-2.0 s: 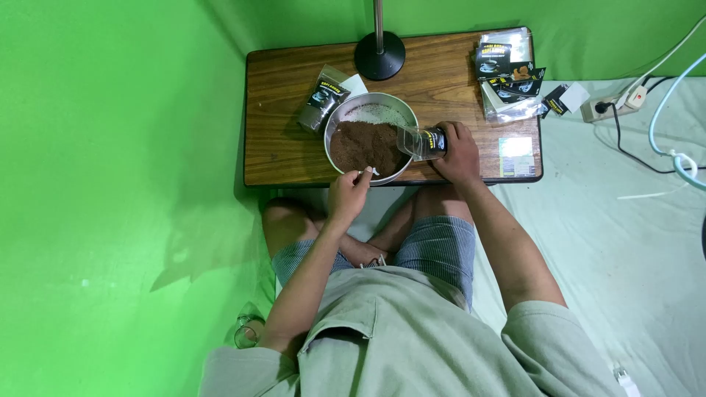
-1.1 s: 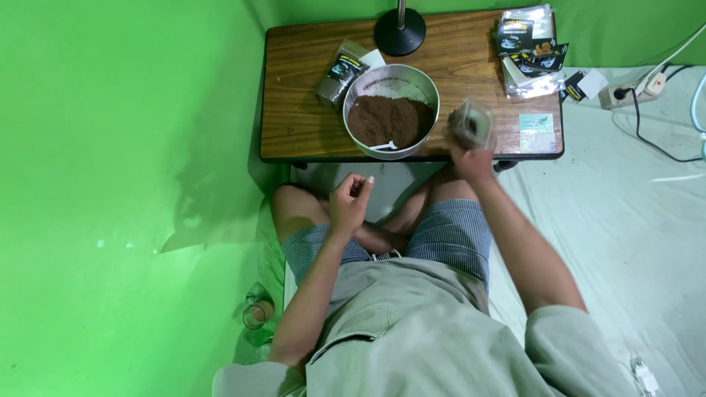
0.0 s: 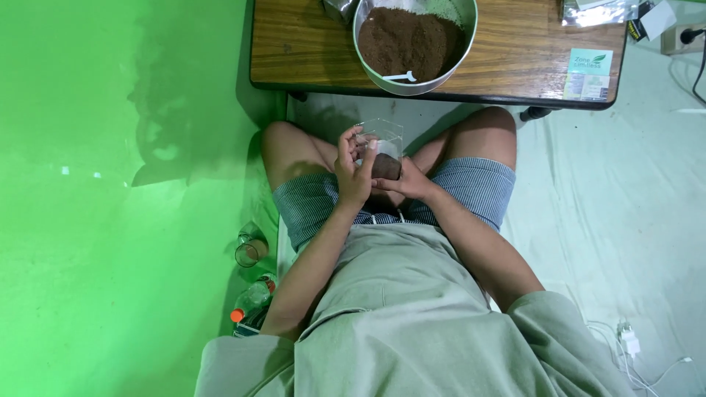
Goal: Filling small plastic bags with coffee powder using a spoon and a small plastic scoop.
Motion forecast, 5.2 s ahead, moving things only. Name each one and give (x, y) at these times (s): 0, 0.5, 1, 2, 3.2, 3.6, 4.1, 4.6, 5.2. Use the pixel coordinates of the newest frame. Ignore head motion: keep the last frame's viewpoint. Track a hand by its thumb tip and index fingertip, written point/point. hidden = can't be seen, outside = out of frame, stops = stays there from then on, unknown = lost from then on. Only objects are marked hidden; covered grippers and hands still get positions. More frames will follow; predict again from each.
clear plastic coffee pouch with black label: (382, 153) (388, 156) (392, 149) (394, 146) (392, 146) (393, 145) (416, 148) (567, 49) (490, 24)
left hand: (377, 141)/(363, 127) (361, 145)/(367, 137) (374, 149)/(375, 146) (375, 149)/(372, 152) (365, 146)/(370, 148) (368, 156)/(369, 149) (364, 145)/(360, 146) (384, 71)/(377, 72) (408, 82)/(399, 73)
right hand: (373, 181)/(374, 182) (375, 170)/(401, 181) (383, 165)/(384, 160) (382, 165)/(388, 154) (383, 166)/(386, 162) (384, 166)/(386, 164) (397, 166)/(400, 152) (530, 35)/(565, 7) (503, 32)/outside

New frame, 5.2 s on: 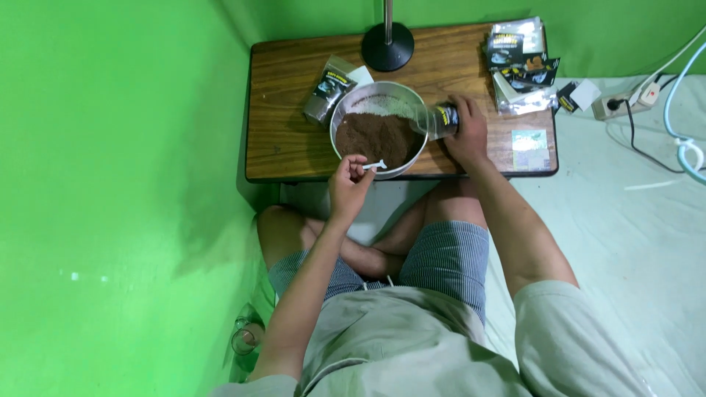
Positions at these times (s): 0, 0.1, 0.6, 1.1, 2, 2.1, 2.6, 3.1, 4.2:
clear plastic coffee pouch with black label: (436, 120) (434, 120) (430, 120) (430, 121) (434, 126) (433, 126) (434, 132) (433, 136) (433, 139)
small white plastic spoon: (373, 165) (373, 165) (370, 164) (370, 163) (373, 161) (374, 159) (381, 158) (379, 155) (388, 133)
left hand: (375, 170)/(367, 164) (375, 170)/(367, 164) (360, 164)/(354, 166) (360, 162)/(357, 169) (369, 161)/(363, 163) (370, 160)/(364, 161) (374, 154)/(369, 157) (372, 154)/(366, 157) (371, 134)/(363, 141)
right hand: (448, 125)/(447, 96) (445, 123)/(445, 94) (439, 128)/(443, 97) (438, 128)/(442, 99) (441, 134)/(440, 106) (441, 136)/(440, 108) (443, 145)/(443, 114) (440, 147)/(442, 115) (435, 149)/(439, 121)

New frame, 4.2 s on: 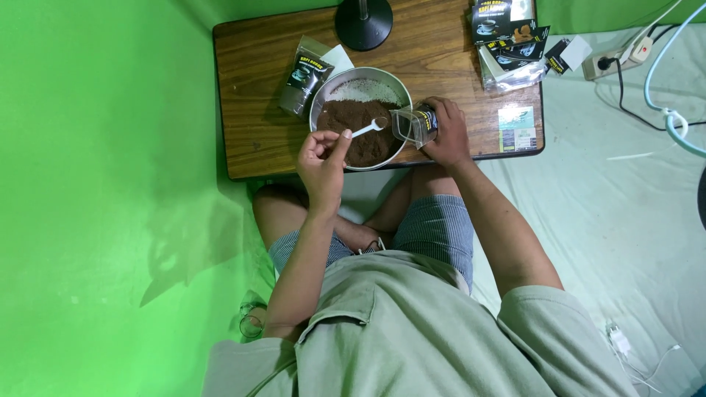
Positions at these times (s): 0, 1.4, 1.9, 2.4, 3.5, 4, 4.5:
small white plastic spoon: (366, 129) (353, 142) (360, 141) (359, 134) (356, 149) (350, 147) (356, 139)
left hand: (348, 131)/(339, 138) (340, 144)/(336, 145) (347, 146)/(342, 146) (342, 140)/(334, 144) (349, 151)/(345, 153) (340, 150)/(337, 152) (337, 143)/(331, 146)

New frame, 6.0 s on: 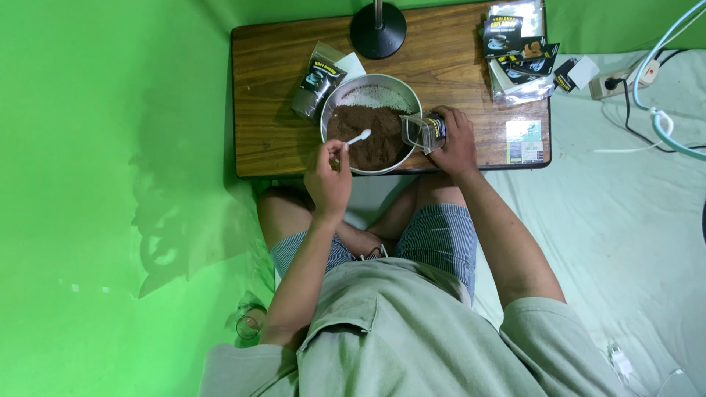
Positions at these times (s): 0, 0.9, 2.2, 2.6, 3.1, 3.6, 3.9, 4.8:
small white plastic spoon: (357, 139) (362, 139) (365, 149) (360, 148) (383, 137) (408, 143) (369, 145) (371, 150)
left hand: (346, 144)/(342, 146) (349, 142)/(340, 148) (360, 153)/(354, 160) (349, 149)/(341, 156) (368, 141)/(360, 150) (394, 155)/(399, 158) (352, 149)/(350, 152) (361, 154)/(359, 152)

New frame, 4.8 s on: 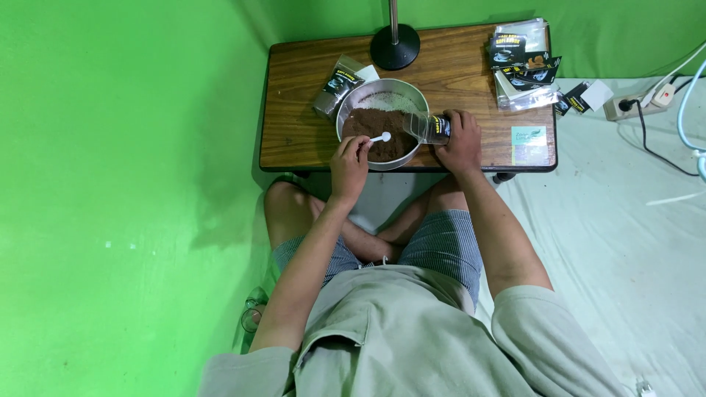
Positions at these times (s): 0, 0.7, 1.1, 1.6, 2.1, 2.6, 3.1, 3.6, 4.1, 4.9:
small white plastic spoon: (378, 139) (377, 144) (373, 139) (372, 139) (373, 138) (371, 130) (390, 122) (382, 125) (406, 124) (369, 138)
left hand: (369, 141)/(367, 140) (368, 150)/(368, 145) (367, 146)/(365, 141) (364, 139)/(364, 135) (368, 141)/(365, 140) (358, 132)/(353, 131) (377, 122)/(372, 122) (369, 127)/(363, 126) (397, 133)/(396, 129) (362, 142)/(359, 139)

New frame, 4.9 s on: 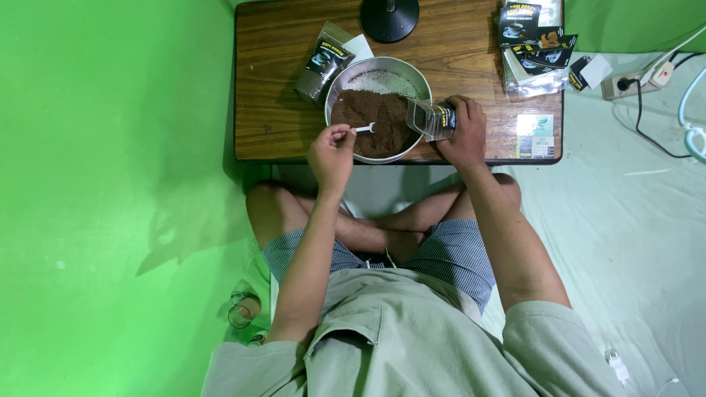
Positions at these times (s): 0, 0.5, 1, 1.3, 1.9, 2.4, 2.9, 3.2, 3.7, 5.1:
small white plastic spoon: (363, 129) (379, 121) (387, 118) (355, 133) (361, 128) (392, 124) (367, 117) (360, 122) (360, 126) (393, 146)
left hand: (355, 133)/(352, 131) (363, 126)/(356, 124) (372, 133)/(371, 131) (350, 136)/(346, 135) (350, 132)/(343, 130) (379, 130)/(370, 128) (355, 131)/(354, 127) (349, 128)/(349, 127) (351, 133)/(346, 129) (387, 154)/(385, 150)

